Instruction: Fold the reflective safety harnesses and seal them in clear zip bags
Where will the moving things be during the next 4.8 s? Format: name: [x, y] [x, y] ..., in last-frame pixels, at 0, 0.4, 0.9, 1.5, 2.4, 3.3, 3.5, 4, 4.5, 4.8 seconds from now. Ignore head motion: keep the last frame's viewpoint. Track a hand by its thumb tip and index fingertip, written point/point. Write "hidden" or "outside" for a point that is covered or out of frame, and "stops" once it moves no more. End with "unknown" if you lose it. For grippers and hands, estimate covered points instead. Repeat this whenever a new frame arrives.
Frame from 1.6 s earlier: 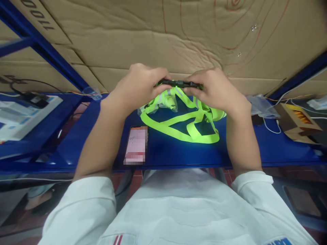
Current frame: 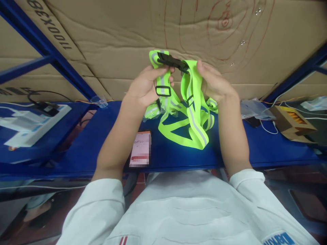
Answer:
neon reflective safety harness: [183, 99] [183, 102] [185, 108] [180, 103] [178, 100] [178, 95] [176, 93] [173, 87] [176, 89] [183, 98]
left hand: [172, 68]/[174, 61] [171, 64]/[173, 53] [166, 78]/[177, 68] [154, 64]/[165, 54] [173, 57]/[178, 54] [171, 54]/[170, 64] [169, 50]/[171, 60] [170, 48]/[174, 59] [167, 45]/[176, 56] [178, 59]/[181, 64]
right hand: [190, 63]/[186, 74] [195, 61]/[190, 64] [189, 92]/[187, 84] [183, 92]/[182, 87] [183, 83]/[181, 75] [184, 64]/[189, 81] [187, 51]/[182, 70] [183, 56]/[177, 66] [182, 66]/[178, 80] [175, 78]/[178, 81]

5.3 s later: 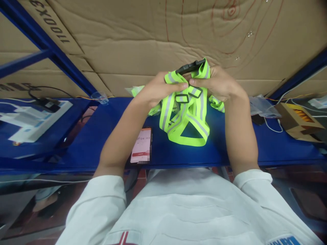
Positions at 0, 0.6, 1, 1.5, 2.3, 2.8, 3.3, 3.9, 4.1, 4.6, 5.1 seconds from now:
neon reflective safety harness: [186, 103] [191, 102] [188, 105] [194, 91] [198, 95] [198, 86] [191, 90] [185, 107] [185, 110] [186, 109] [193, 84]
left hand: [191, 85]/[190, 78] [193, 81]/[191, 79] [196, 89]/[192, 80] [199, 88]/[201, 86] [211, 107]/[208, 91] [215, 98]/[208, 89] [202, 96]/[198, 83] [201, 93]/[200, 80] [201, 108]/[198, 93] [196, 105]/[194, 92] [198, 99]/[195, 88]
right hand: [186, 83]/[187, 79] [184, 76]/[182, 72] [188, 76]/[186, 59] [205, 40]/[205, 55] [208, 48]/[211, 54] [222, 30]/[218, 47] [198, 54]/[193, 72] [181, 103]/[173, 69] [182, 107]/[174, 82] [182, 100]/[175, 85] [191, 64]/[188, 59]

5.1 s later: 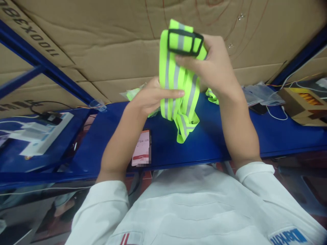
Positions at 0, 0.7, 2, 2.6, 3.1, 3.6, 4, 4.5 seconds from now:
neon reflective safety harness: [180, 80] [176, 93] [180, 91] [175, 102] [183, 93] [185, 100] [188, 112] [195, 114]
left hand: [187, 96]/[184, 85] [188, 98]/[185, 81] [193, 106]/[187, 91] [184, 108]/[186, 95] [187, 111]/[187, 98] [188, 117]/[189, 109] [182, 132]/[179, 114] [147, 168]/[134, 149]
right hand: [174, 60]/[171, 55] [174, 49]/[173, 78] [173, 61]/[179, 62] [165, 92]/[173, 85] [170, 79]/[190, 85] [180, 77]/[182, 87] [187, 100]/[190, 99] [201, 98]/[201, 99]

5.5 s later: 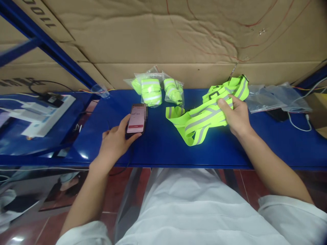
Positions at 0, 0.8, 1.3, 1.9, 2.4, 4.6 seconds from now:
neon reflective safety harness: [205, 116] [204, 120] [201, 127] [199, 132] [191, 136] [191, 117]
left hand: [138, 132]/[128, 116] [211, 141]/[197, 104] [204, 151]/[200, 141] [195, 152]/[193, 148] [196, 150]/[193, 146] unknown
right hand: [217, 100]/[216, 100] [204, 122]/[209, 104] [202, 114]/[201, 114] [198, 115]/[196, 122] [186, 147]/[183, 118] [188, 126]/[187, 99]

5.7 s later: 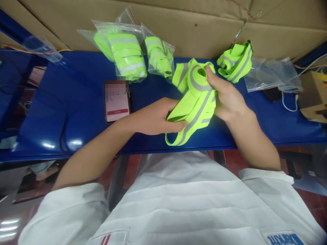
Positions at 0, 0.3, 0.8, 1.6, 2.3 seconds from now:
neon reflective safety harness: [195, 99] [198, 91] [183, 101] [186, 98] [189, 100]
left hand: [188, 125]/[176, 123] [190, 118]/[191, 106] [184, 92]/[178, 76] [178, 71]/[171, 78] [181, 80]/[175, 68]
right hand: [200, 68]/[194, 78] [202, 80]/[206, 63] [198, 100]/[192, 86] [195, 90]/[190, 69] [184, 96]/[191, 62]

